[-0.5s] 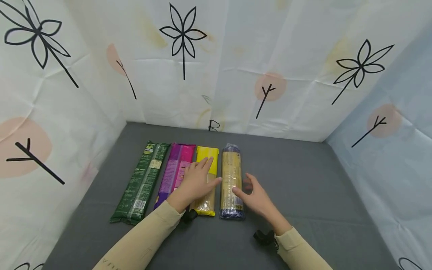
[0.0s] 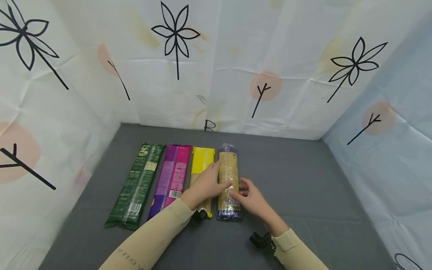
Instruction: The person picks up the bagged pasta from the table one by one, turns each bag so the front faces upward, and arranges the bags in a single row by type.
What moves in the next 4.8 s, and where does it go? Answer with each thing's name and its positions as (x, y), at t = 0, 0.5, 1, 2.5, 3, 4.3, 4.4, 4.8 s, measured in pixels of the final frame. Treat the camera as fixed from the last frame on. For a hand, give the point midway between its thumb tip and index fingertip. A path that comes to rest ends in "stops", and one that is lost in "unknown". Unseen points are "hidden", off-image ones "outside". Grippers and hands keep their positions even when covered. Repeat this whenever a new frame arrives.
clear spaghetti bag with blue label: (229, 181) (229, 181) (229, 181) (229, 171) (226, 168) (223, 177) (224, 177) (231, 177)
left hand: (225, 171) (225, 172) (225, 175) (225, 164) (223, 162) (219, 163) (219, 163) (225, 170)

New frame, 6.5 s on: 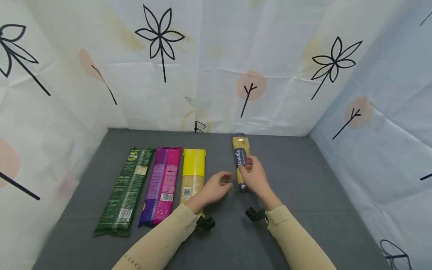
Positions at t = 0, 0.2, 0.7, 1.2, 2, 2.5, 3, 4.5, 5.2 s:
yellow spaghetti bag: (193, 183) (193, 183) (193, 183) (194, 184) (194, 186) (194, 184) (195, 186) (206, 167) (196, 168)
left hand: (231, 180) (218, 177) (191, 172) (190, 177) (190, 178) (190, 178) (189, 180) (201, 162) (193, 159)
right hand: (243, 161) (234, 164) (213, 177) (201, 184) (200, 184) (200, 185) (195, 187) (207, 171) (199, 182)

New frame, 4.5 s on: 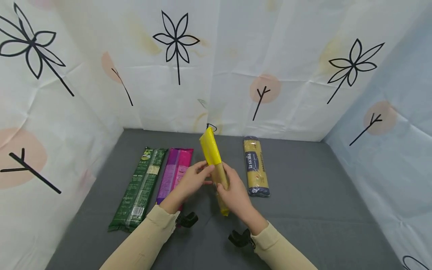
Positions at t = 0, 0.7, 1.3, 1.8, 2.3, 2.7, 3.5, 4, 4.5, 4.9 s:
yellow spaghetti bag: (217, 170) (207, 170) (201, 171) (195, 172) (200, 179) (208, 186) (223, 170) (225, 163) stops
left hand: (212, 164) (204, 161) (193, 160) (189, 159) (195, 162) (202, 172) (218, 186) (220, 177) (220, 174) (216, 179)
right hand: (218, 173) (210, 184) (203, 189) (208, 186) (208, 193) (212, 190) (226, 173) (227, 169) stops

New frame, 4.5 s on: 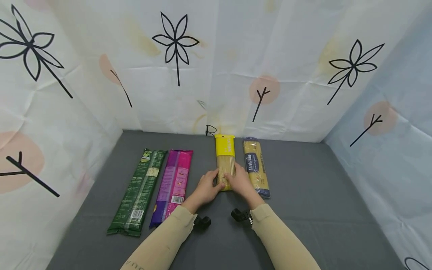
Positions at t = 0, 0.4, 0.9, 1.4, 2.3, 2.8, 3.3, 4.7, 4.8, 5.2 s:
pink and purple spaghetti bag: (173, 187) (173, 187) (173, 187) (173, 187) (174, 190) (179, 193) (182, 195) (187, 175) stops
left hand: (221, 176) (216, 181) (196, 174) (174, 171) (172, 178) (174, 183) (177, 185) (181, 159) (180, 159) (176, 157)
right hand: (229, 168) (230, 170) (208, 175) (193, 184) (184, 195) (183, 198) (183, 200) (189, 187) stops

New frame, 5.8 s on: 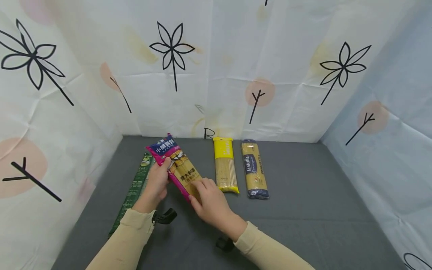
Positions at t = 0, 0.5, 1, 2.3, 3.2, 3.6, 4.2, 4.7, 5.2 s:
pink and purple spaghetti bag: (184, 175) (183, 180) (184, 186) (199, 172) (197, 165) stops
left hand: (168, 157) (166, 158) (170, 161) (192, 184) (190, 179) (189, 177) (190, 177) (180, 175) (152, 174)
right hand: (188, 192) (195, 190) (194, 199) (202, 183) (196, 178) (200, 175) (201, 176) (190, 177) (168, 193)

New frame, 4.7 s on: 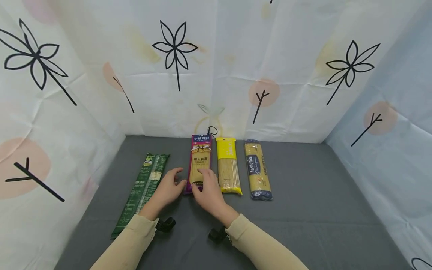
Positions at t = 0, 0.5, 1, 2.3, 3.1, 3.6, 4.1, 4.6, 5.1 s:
green spaghetti bag: (142, 195) (142, 195) (143, 195) (160, 201) (171, 200) (173, 191) (177, 177) (172, 178) (168, 181)
left hand: (183, 175) (154, 175) (150, 180) (158, 186) (162, 183) (162, 175) (167, 168) (163, 167) (157, 170)
right hand: (193, 178) (171, 194) (164, 200) (165, 207) (173, 201) (178, 192) (183, 184) (178, 192) (173, 202)

